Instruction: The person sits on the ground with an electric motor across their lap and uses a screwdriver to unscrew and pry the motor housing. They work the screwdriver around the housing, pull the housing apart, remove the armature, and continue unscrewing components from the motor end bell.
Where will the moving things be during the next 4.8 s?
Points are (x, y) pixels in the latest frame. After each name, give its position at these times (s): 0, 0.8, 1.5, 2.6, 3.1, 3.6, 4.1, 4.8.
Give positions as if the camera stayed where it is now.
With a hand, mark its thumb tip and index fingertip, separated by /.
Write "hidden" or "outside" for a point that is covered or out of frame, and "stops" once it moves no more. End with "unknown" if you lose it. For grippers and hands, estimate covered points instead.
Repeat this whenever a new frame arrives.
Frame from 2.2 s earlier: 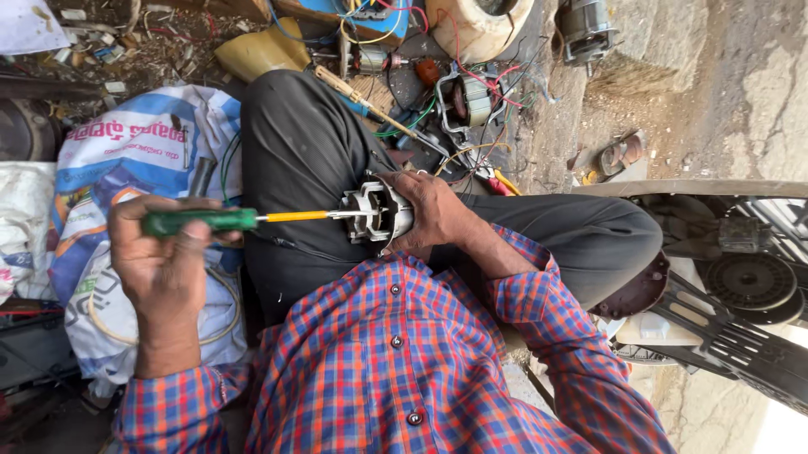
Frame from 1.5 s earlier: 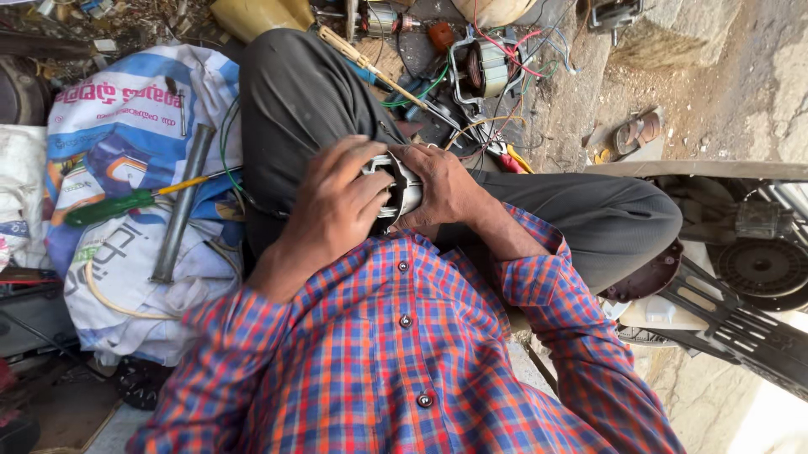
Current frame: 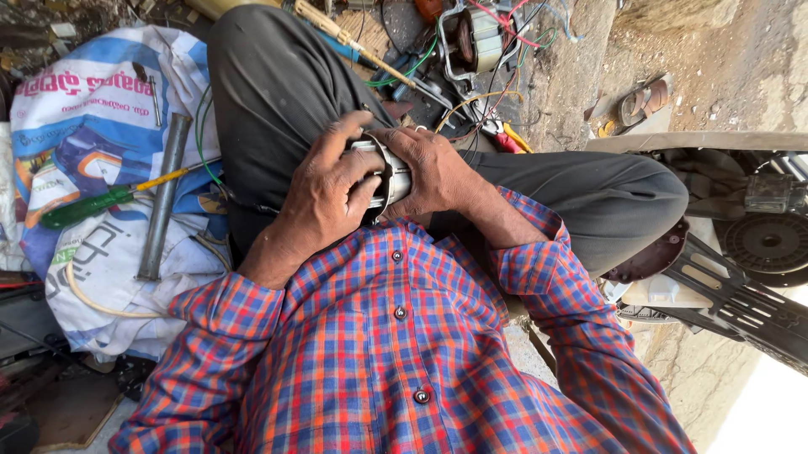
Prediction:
round cast metal motor end bell: (371, 172) (376, 167) (367, 173) (368, 173) (367, 174) (365, 175) (363, 178) (453, 102)
armature with fan and shaft: hidden hidden (375, 171) (377, 170) (377, 172) (377, 173) (375, 177) (454, 111)
steel stator with copper coils and wires: (398, 175) (400, 172) (403, 172) (404, 170) (404, 171) (404, 172) (401, 177) (437, 155)
left hand: (379, 182)/(374, 167) (379, 172)/(373, 162) (137, 113)/(134, 106) (160, 119)/(157, 80) (160, 122)/(163, 93) (158, 102)/(160, 96) (161, 120)/(154, 91) (163, 121)/(153, 98)
right hand: (387, 221)/(373, 129) (390, 217)/(376, 128) (393, 221)/(378, 126) (394, 221)/(380, 126) (392, 223)/(378, 128) (390, 223)/(378, 128) (390, 225)/(374, 131) (455, 167)/(451, 97)

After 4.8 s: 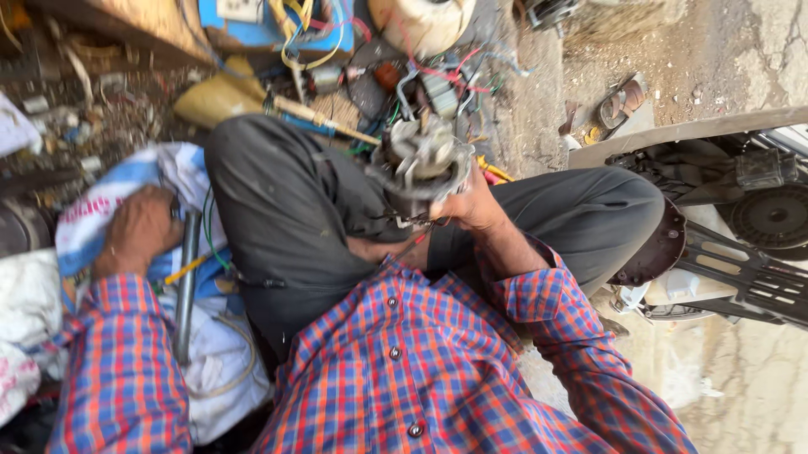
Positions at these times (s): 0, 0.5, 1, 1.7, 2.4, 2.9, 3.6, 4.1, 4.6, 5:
round cast metal motor end bell: (420, 154) (425, 152) (403, 171) (385, 154) (259, 193) (241, 210) (272, 195) (286, 197) (331, 207) (376, 213)
armature with fan and shaft: (423, 161) (422, 167) (402, 185) (418, 181) (303, 203) (268, 231) (302, 199) (329, 203) (371, 218) (393, 218)
steel stator with copper coils and wires: (417, 202) (421, 204) (403, 214) (420, 209) (444, 214) (459, 238) (415, 168) (404, 176) (410, 174) (410, 174)
left hand: (178, 217)/(169, 199) (387, 197)/(349, 112) (421, 176)/(402, 123) (386, 157)/(355, 108) (213, 195)/(239, 184) (194, 212)/(227, 188) (222, 201)/(254, 174) (249, 195)/(266, 171) (323, 210)/(300, 176) (380, 225)/(337, 162)
right hand: (432, 210)/(420, 148) (428, 212)/(417, 143) (409, 230)/(402, 163) (420, 248)/(400, 167) (442, 270)/(435, 166) (450, 277)/(455, 187) (398, 198)/(420, 147) (394, 202)/(415, 151) (410, 201)/(391, 179) (396, 251)/(380, 221)

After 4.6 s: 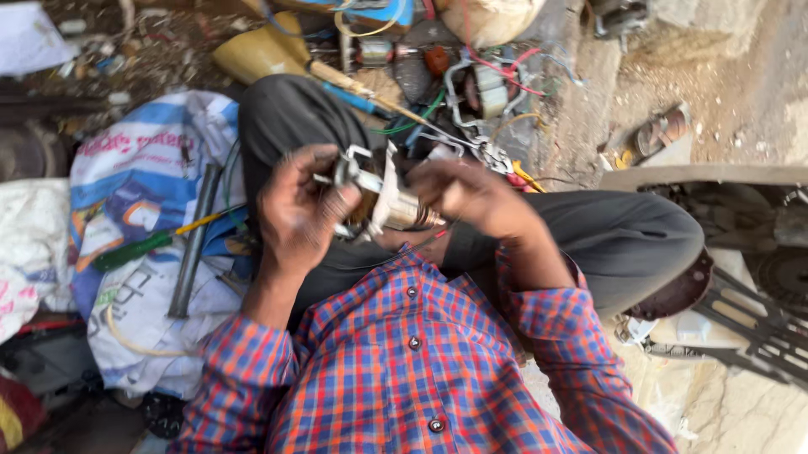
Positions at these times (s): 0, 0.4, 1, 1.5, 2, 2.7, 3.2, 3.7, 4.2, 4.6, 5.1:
round cast metal motor end bell: (362, 192) (401, 206) (370, 182) (128, 191) (139, 214) (175, 140) stops
armature with fan and shaft: (398, 208) (425, 213) (426, 203) (485, 194) (516, 212) (500, 274) (512, 280) (481, 291) (462, 270) (447, 270) (440, 259)
left hand: (352, 193)/(334, 153) (410, 219)/(378, 146) (359, 185)/(305, 121) (160, 200)/(81, 175) (165, 227)/(108, 212) (500, 314)/(484, 174) (498, 343)/(465, 185) (457, 342)/(477, 244) (431, 323)/(427, 246) (416, 319)/(415, 233) (417, 292)/(417, 218)
right hand: (440, 197)/(423, 171) (418, 247)/(405, 212) (407, 233)/(425, 191) (519, 185)/(448, 213) (546, 189)/(474, 225) (512, 251)/(448, 294) (508, 269)/(449, 307) (501, 274)/(443, 294) (520, 220)/(433, 274) (497, 226)/(433, 277) (483, 235)/(446, 284)

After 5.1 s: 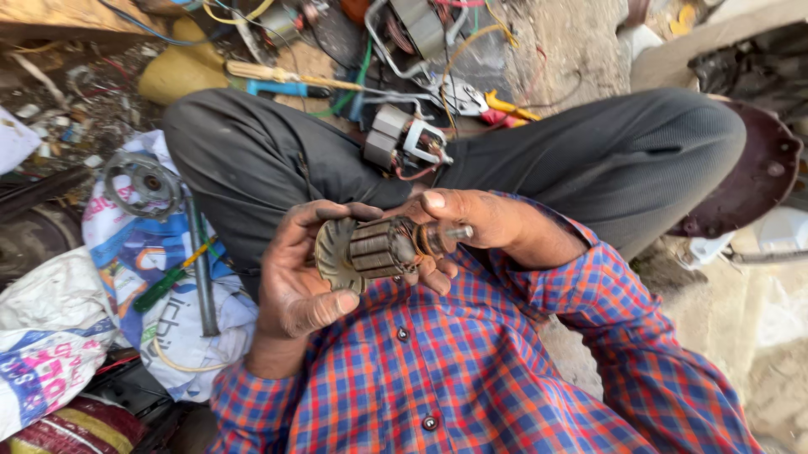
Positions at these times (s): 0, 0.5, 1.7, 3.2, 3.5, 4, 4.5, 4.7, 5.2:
armature with fan and shaft: (380, 247) (390, 202) (105, 222) (82, 148) stops
steel stator with copper coils and wires: (386, 136) (386, 136) (386, 136) (386, 136) (386, 136) (392, 134) (364, 148) (363, 142) (434, 170)
metal end bracket with brush holders: (425, 144) (425, 144) (425, 144) (425, 144) (425, 144) (426, 136) (412, 139) (408, 132) (444, 123)
left hand: (348, 297)/(341, 210) (336, 235)/(397, 198) (162, 242)/(88, 241) (330, 66)/(331, 40) (369, 55)/(371, 11) (376, 151)/(402, 101) (381, 184)/(377, 102) (394, 178)/(355, 81) (444, 198)/(399, 112)
right hand: (427, 205)/(419, 261) (419, 226)/(370, 164) (447, 58)/(452, 17) (438, 63)/(443, 29) (448, 76)/(464, 23) (438, 164)/(444, 122) (425, 165)/(427, 97) (454, 137)/(418, 76) (474, 105)/(419, 95)

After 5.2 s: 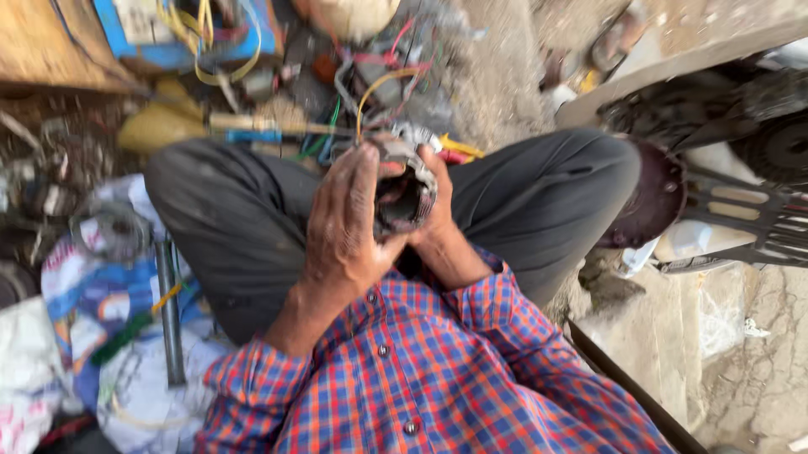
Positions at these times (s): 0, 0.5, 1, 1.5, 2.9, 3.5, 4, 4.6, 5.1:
steel stator with copper coils and wires: (401, 195) (378, 199) (384, 190) (341, 184) (291, 180) (318, 207) (291, 211) (292, 216) (314, 233)
metal end bracket with brush holders: (407, 158) (390, 165) (398, 158) (384, 165) (358, 190) (379, 191) (368, 208) (368, 199) (387, 197)
left hand: (411, 221)/(372, 147) (384, 229)/(356, 153) (387, 225)/(370, 149) (352, 230)/(301, 140) (289, 226)/(279, 163) (324, 261)/(279, 167) (300, 270)/(261, 176) (309, 277)/(252, 187) (330, 292)/(261, 192)
right hand: (429, 146)/(383, 139) (428, 148)/(367, 133) (425, 144)/(372, 137) (404, 152)/(361, 146) (399, 182)/(354, 158) (381, 196)/(350, 166) (378, 212)/(338, 164) (387, 210)/(358, 157) (406, 209)/(379, 155)

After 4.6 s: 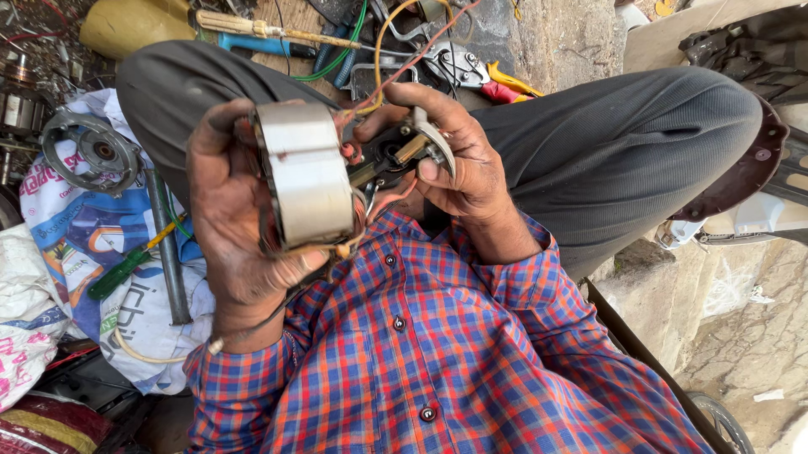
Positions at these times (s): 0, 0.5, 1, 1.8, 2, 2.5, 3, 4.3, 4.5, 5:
steel stator with copper coils and wires: (304, 174) (332, 205) (272, 157) (287, 156) (264, 133) (294, 89) (361, 59) (368, 68) (364, 81) (387, 74)
metal end bracket with brush holders: (404, 151) (428, 151) (403, 138) (401, 131) (397, 127) (395, 111) (434, 88) (438, 112) (436, 103) (435, 123)
left hand: (325, 255)/(250, 123) (352, 282)/(262, 135) (294, 242)/(234, 107) (302, 233)/(243, 101) (275, 209)/(245, 111) (277, 123)/(279, 68) (351, 45)/(374, 44) (422, 126)/(411, 107) (440, 139)/(427, 122) (417, 108)/(410, 95)
right hand: (424, 165)/(393, 88) (449, 166)/(421, 89) (439, 159)/(402, 75) (440, 145)/(403, 72) (435, 156)/(410, 75) (404, 152)/(413, 96) (467, 79)/(437, 67) (469, 93)/(437, 84) (466, 101)/(435, 74) (473, 97)/(446, 88)

